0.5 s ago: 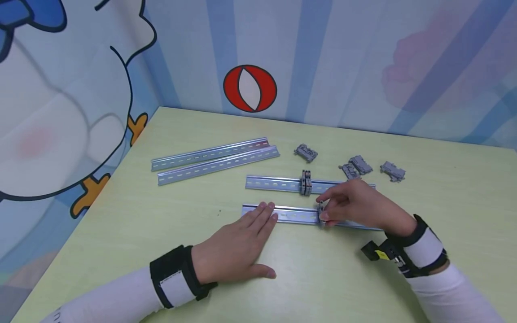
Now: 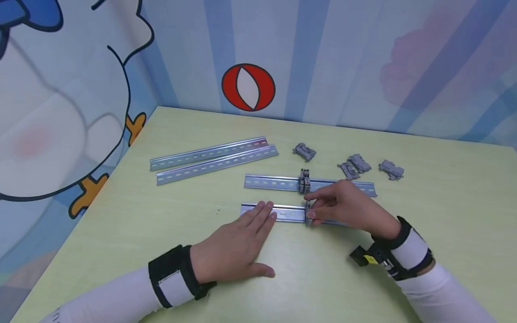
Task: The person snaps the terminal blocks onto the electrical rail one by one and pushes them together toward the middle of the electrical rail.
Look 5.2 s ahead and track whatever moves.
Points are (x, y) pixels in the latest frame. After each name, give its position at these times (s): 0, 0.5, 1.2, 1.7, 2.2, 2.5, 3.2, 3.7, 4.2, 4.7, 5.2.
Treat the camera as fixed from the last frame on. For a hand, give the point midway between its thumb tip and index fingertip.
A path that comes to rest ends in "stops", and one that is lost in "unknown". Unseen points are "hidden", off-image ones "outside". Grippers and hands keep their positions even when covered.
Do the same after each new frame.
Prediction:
gray terminal block: (391, 168) (391, 168) (391, 168) (391, 168) (389, 167) (390, 168) (391, 179) (393, 191) (386, 219) (381, 220) (381, 219)
right hand: (302, 203) (299, 204) (341, 178) (388, 166) (382, 170) (382, 170) (381, 173) (382, 186) (374, 208) (369, 207) (368, 206)

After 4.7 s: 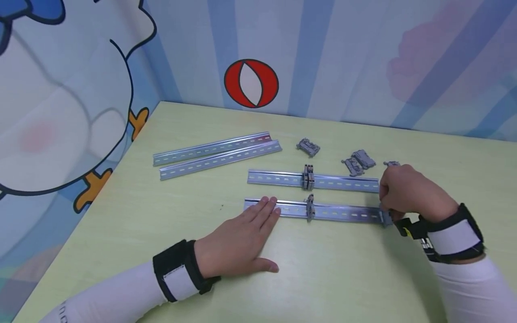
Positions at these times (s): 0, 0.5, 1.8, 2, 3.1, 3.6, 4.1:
gray terminal block: (386, 216) (386, 215) (383, 211) (377, 212) (331, 209) (314, 207) (313, 207)
right hand: (374, 204) (372, 203) (373, 206) (369, 205) (324, 203) (312, 199) (309, 198)

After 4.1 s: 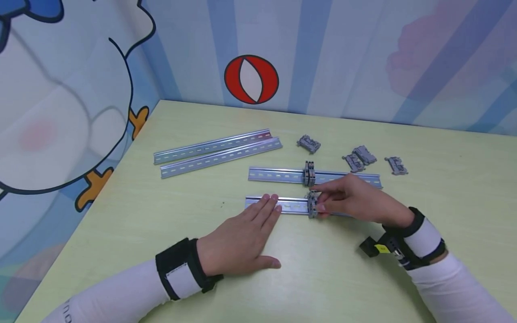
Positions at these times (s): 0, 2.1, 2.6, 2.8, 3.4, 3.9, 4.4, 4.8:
gray terminal block: (397, 165) (404, 176) (408, 186) (409, 189) (400, 212) (393, 207) (389, 206) (388, 206)
right hand: (310, 195) (392, 173) (394, 181) (393, 184) (382, 203) (376, 202) (372, 200) (371, 199)

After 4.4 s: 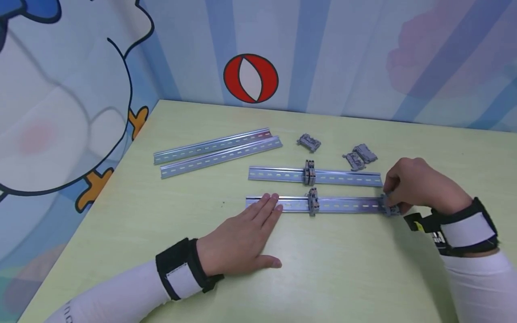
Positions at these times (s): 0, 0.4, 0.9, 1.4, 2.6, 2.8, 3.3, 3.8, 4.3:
gray terminal block: (390, 205) (389, 205) (387, 207) (387, 205) (357, 203) (351, 203) (337, 203) (327, 202) (318, 203)
right hand: (373, 199) (372, 198) (372, 196) (371, 194) (350, 193) (345, 192) (332, 192) (322, 192) (314, 192)

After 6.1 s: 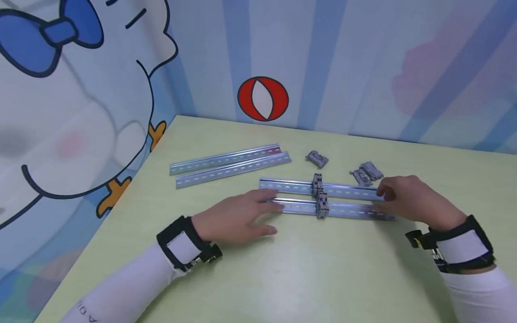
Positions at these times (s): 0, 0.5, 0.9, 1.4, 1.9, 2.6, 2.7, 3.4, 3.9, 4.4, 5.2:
slotted metal rail: (233, 170) (233, 170) (233, 170) (230, 172) (234, 174) (264, 162) (275, 167) (322, 228) (321, 235) stops
left hand: (277, 213) (201, 173) (184, 178) (183, 183) (183, 182) (213, 167) (220, 171) (258, 219) (261, 225) (265, 224) (280, 259)
right hand: (364, 200) (331, 179) (299, 157) (283, 159) (287, 160) (317, 162) (329, 169) (381, 232) (378, 241) (374, 237) (363, 177)

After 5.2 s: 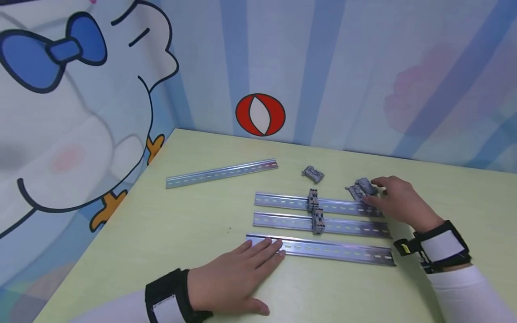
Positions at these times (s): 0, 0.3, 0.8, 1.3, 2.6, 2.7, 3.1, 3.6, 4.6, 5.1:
gray terminal block: (366, 186) (365, 186) (373, 187) (374, 190) (388, 245) (391, 250) (390, 249) (388, 249) (385, 250) (383, 249)
right hand: (359, 189) (358, 188) (366, 187) (369, 186) (373, 234) (375, 238) (375, 237) (371, 236) (366, 236) (365, 233)

